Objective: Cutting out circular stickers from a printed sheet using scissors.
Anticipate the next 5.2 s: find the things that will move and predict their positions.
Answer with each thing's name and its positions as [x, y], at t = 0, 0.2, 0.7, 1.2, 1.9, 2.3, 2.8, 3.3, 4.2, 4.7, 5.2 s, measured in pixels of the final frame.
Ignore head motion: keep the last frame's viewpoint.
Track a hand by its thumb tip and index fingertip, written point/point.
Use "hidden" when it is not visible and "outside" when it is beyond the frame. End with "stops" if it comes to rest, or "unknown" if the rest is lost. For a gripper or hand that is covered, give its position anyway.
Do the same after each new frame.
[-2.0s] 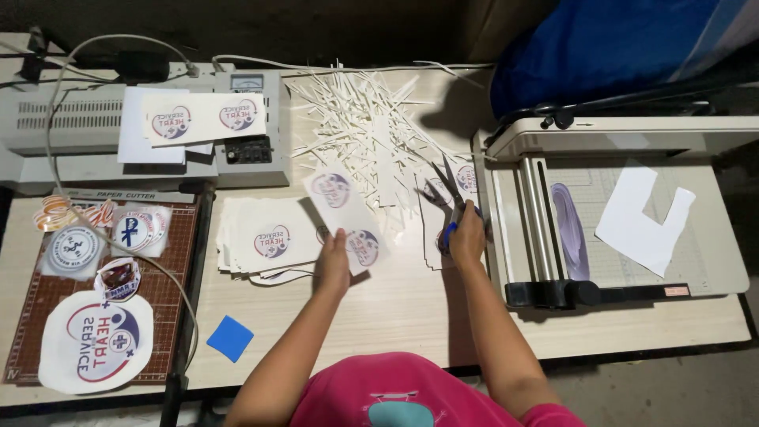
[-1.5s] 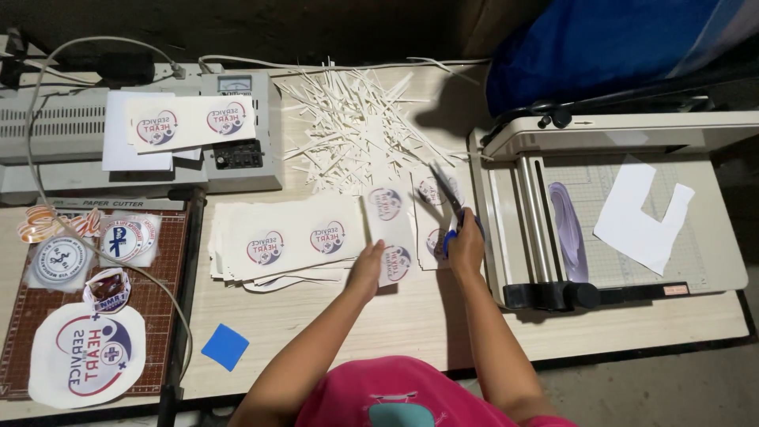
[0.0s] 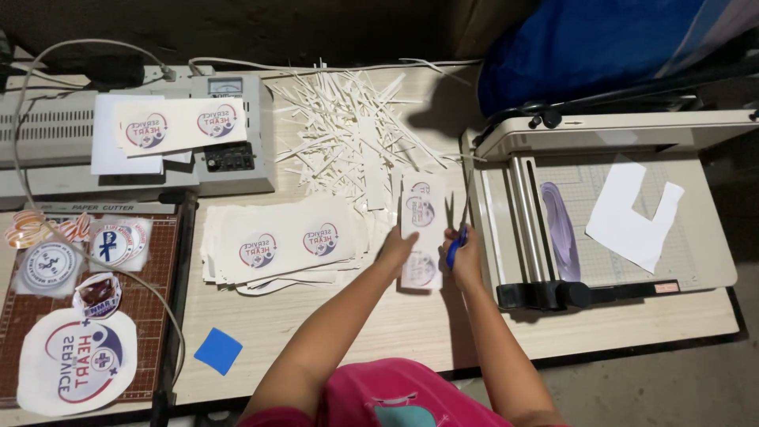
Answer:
blue-handled scissors: [457, 234] [450, 236] [448, 235] [423, 169] [427, 137] [426, 179] [479, 204] [472, 213] [463, 227] [440, 191] [347, 208]
sheet with two heart logos: [421, 235] [415, 241] [411, 250] [403, 255] [401, 250] [404, 249] [427, 228] [439, 215] [440, 258] [418, 223] [418, 223]
stack of trimmed logo sheets: [425, 232] [418, 236] [413, 245] [398, 252] [393, 239] [401, 242] [432, 215] [438, 214] [440, 259] [418, 224] [418, 224]
sheet with two heart logos: [288, 242] [288, 242] [288, 242] [288, 242] [288, 242] [288, 242] [288, 242] [288, 242] [288, 242] [288, 242] [271, 250]
left hand: [419, 234]/[414, 227] [418, 241]/[399, 228] [414, 243]/[412, 235] [406, 246]/[405, 248] [404, 243]/[404, 249] [402, 249]/[404, 245] [415, 229]/[416, 218] [420, 227]/[417, 209] [335, 135]/[341, 129] [331, 189]/[323, 173] [254, 257]/[208, 246]
right hand: [446, 241]/[457, 225] [438, 243]/[452, 228] [436, 240]/[451, 228] [412, 182]/[430, 167] [423, 150]/[434, 125] [412, 183]/[433, 162] [460, 213]/[477, 194] [445, 222]/[469, 199] [455, 240]/[463, 218] [441, 207]/[450, 185] [335, 231]/[348, 203]

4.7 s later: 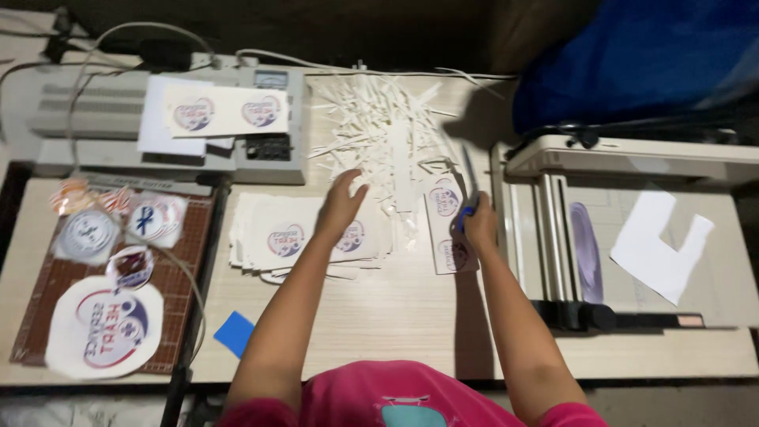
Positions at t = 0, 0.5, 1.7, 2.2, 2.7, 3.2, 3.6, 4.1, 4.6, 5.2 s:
blue-handled scissors: [470, 199] [378, 207] [364, 216] [381, 213] [420, 200] [433, 189] [407, 244] [407, 237] [408, 235] [412, 230]
sheet with two heart logos: [306, 235] [309, 236] [316, 234] [312, 228] [349, 219] [353, 201] [331, 178] [335, 184] [339, 187] [345, 195]
left hand: [365, 188]/[358, 172] [286, 247]/[245, 232] [297, 242]/[259, 215] [267, 235]/[260, 229] [285, 222]/[288, 220] [350, 216]/[359, 218] [328, 195]/[344, 195] [332, 198]/[347, 199] [336, 199]/[349, 199] [333, 207]/[345, 215]
right hand: [469, 215]/[480, 194] [365, 229]/[380, 203] [356, 239]/[368, 209] [365, 235]/[383, 205] [397, 218]/[413, 190] [409, 213]/[423, 186] [408, 286]/[394, 234] [407, 275]/[392, 233] [397, 261]/[397, 237] [419, 250]/[400, 232]

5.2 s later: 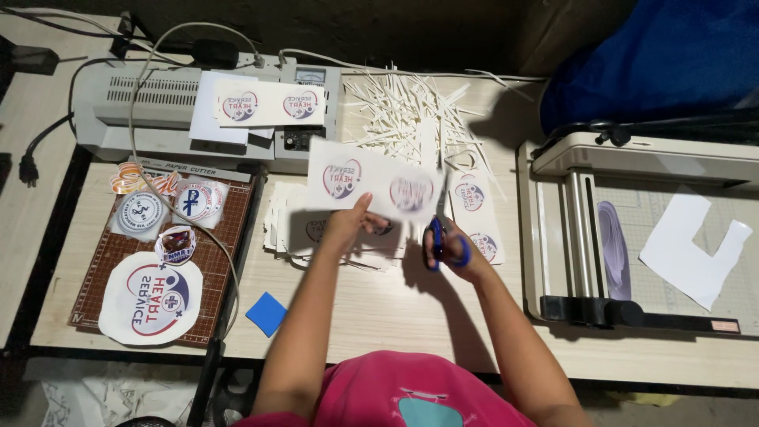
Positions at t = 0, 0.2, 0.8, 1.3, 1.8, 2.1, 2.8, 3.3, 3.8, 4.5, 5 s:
blue-handled scissors: [440, 217] [451, 197] [430, 249] [422, 239] [433, 228] [434, 232] [446, 211] [446, 213] [433, 198] [483, 167] [426, 241]
sheet with two heart logos: [376, 184] [392, 223] [379, 137] [390, 139] [407, 153] [405, 159] [418, 184] [417, 194] [401, 202] [377, 196] [347, 181]
left hand: [365, 193]/[376, 202] [377, 223]/[377, 230] [364, 160]/[364, 170] [372, 159]/[368, 169] [386, 171]/[382, 179] [385, 176]/[384, 187] [399, 197]/[403, 194] [400, 206]/[401, 200] [382, 209]/[385, 205] [410, 217]/[411, 229] [377, 182]/[378, 186]
right hand: [446, 235]/[427, 220] [433, 222]/[434, 195] [427, 285]/[419, 244] [411, 267]/[410, 244] [419, 249]/[419, 236] [415, 250]/[418, 236] [425, 229]/[429, 206] [424, 220]/[428, 199] [427, 207]/[419, 201] [445, 187]/[466, 166] [424, 277]/[412, 232]

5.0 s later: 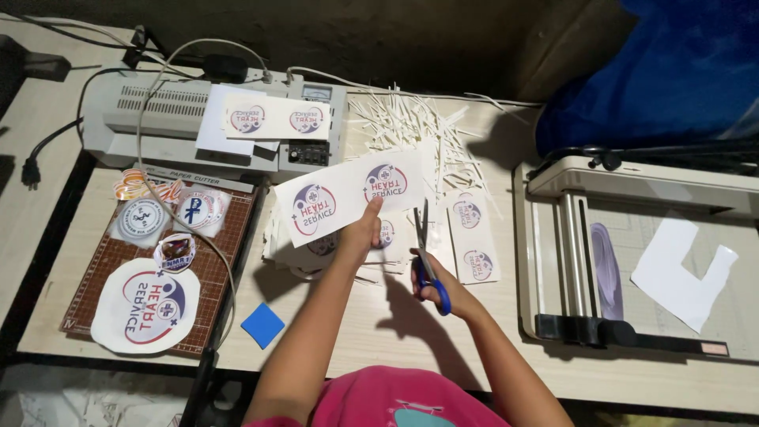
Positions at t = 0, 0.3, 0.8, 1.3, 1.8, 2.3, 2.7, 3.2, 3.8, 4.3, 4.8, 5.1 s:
blue-handled scissors: [425, 259] [423, 247] [431, 236] [452, 201] [422, 260] [413, 264] [423, 256] [441, 245] [451, 243] [445, 235] [432, 238] [474, 227]
sheet with two heart logos: [350, 197] [359, 203] [374, 207] [409, 234] [381, 159] [392, 171] [410, 183] [424, 200] [431, 218] [421, 226] [409, 226] [445, 239]
left hand: [379, 199]/[380, 203] [386, 204]/[388, 220] [394, 218]/[384, 250] [396, 263]/[389, 268] [370, 186]/[372, 186] [379, 193]/[377, 192] [392, 204]/[391, 208] [408, 218]/[412, 218] [416, 237]/[421, 238] [410, 244]/[415, 245] [401, 244]/[406, 246] [429, 258]/[428, 258]
right hand: [423, 293]/[411, 249] [410, 272]/[407, 249] [418, 261]/[415, 242] [427, 231]/[433, 206] [419, 287]/[412, 261] [409, 291]/[399, 267] [414, 283]/[408, 258] [426, 264]/[424, 244] [430, 256]/[434, 235] [425, 248]/[426, 229] [426, 243]/[418, 236] [452, 243]/[461, 227]

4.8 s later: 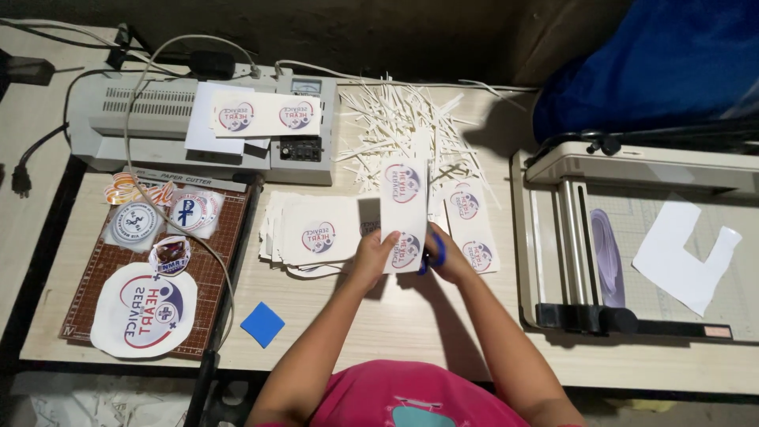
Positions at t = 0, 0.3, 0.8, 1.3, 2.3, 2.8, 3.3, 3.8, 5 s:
blue-handled scissors: [429, 228] [472, 214] [487, 215] [433, 226] [391, 228] [409, 210] [450, 199] [414, 254] [430, 245]
sheet with two heart logos: [403, 217] [441, 228] [470, 230] stops
sheet with two heart logos: [346, 231] [346, 231] [346, 231] [346, 231] [333, 240] [368, 243] [386, 197] [366, 140] [401, 180]
left hand: [398, 235]/[404, 237] [428, 248]/[427, 248] [432, 271]/[429, 264] [318, 239]/[293, 224] [301, 235]/[291, 227] [349, 222]/[353, 213] [380, 217]/[379, 221] [360, 171]/[363, 170] [388, 204]/[391, 202]
right hand: [424, 233]/[415, 226] [450, 232]/[459, 216] [486, 230]/[493, 211] [417, 244]/[431, 224] [377, 247]/[395, 223] [403, 232]/[407, 203] [426, 214]/[440, 197] [411, 286]/[400, 253] [413, 264]/[411, 244]

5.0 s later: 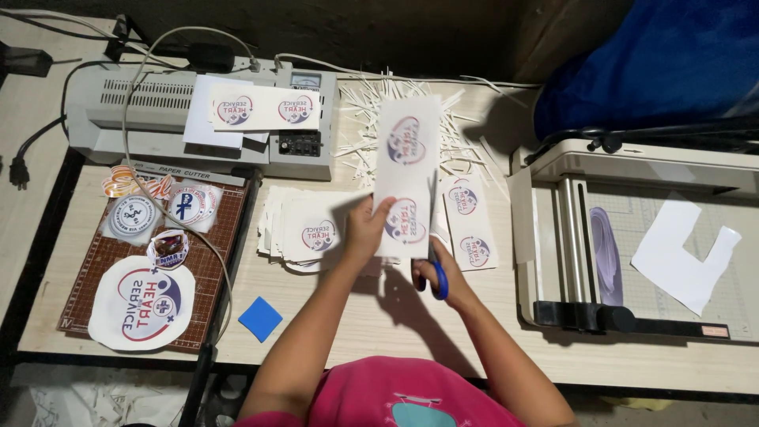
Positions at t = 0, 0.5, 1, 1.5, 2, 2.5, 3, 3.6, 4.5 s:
blue-handled scissors: [433, 243] [446, 239] [452, 225] [441, 225] [496, 179] [435, 231] [421, 239] [427, 228] [448, 188]
sheet with two heart logos: [406, 178] [420, 201] [421, 211] [410, 220] [391, 195] [341, 189] [339, 194] [351, 199] [390, 184]
left hand: [391, 201]/[394, 199] [405, 219]/[408, 221] [404, 228]/[407, 230] [396, 235]/[397, 238] [336, 207]/[356, 207] [376, 191]/[378, 194] [373, 194]/[377, 199] [382, 204]/[385, 228] [378, 204]/[378, 201]
right hand: [415, 262]/[414, 241] [427, 246]/[429, 225] [431, 239]/[433, 215] [432, 228]/[424, 220] [464, 195]/[480, 171] [418, 261]/[423, 224] [419, 272]/[407, 238] [417, 257]/[413, 231] [419, 207]/[436, 181]

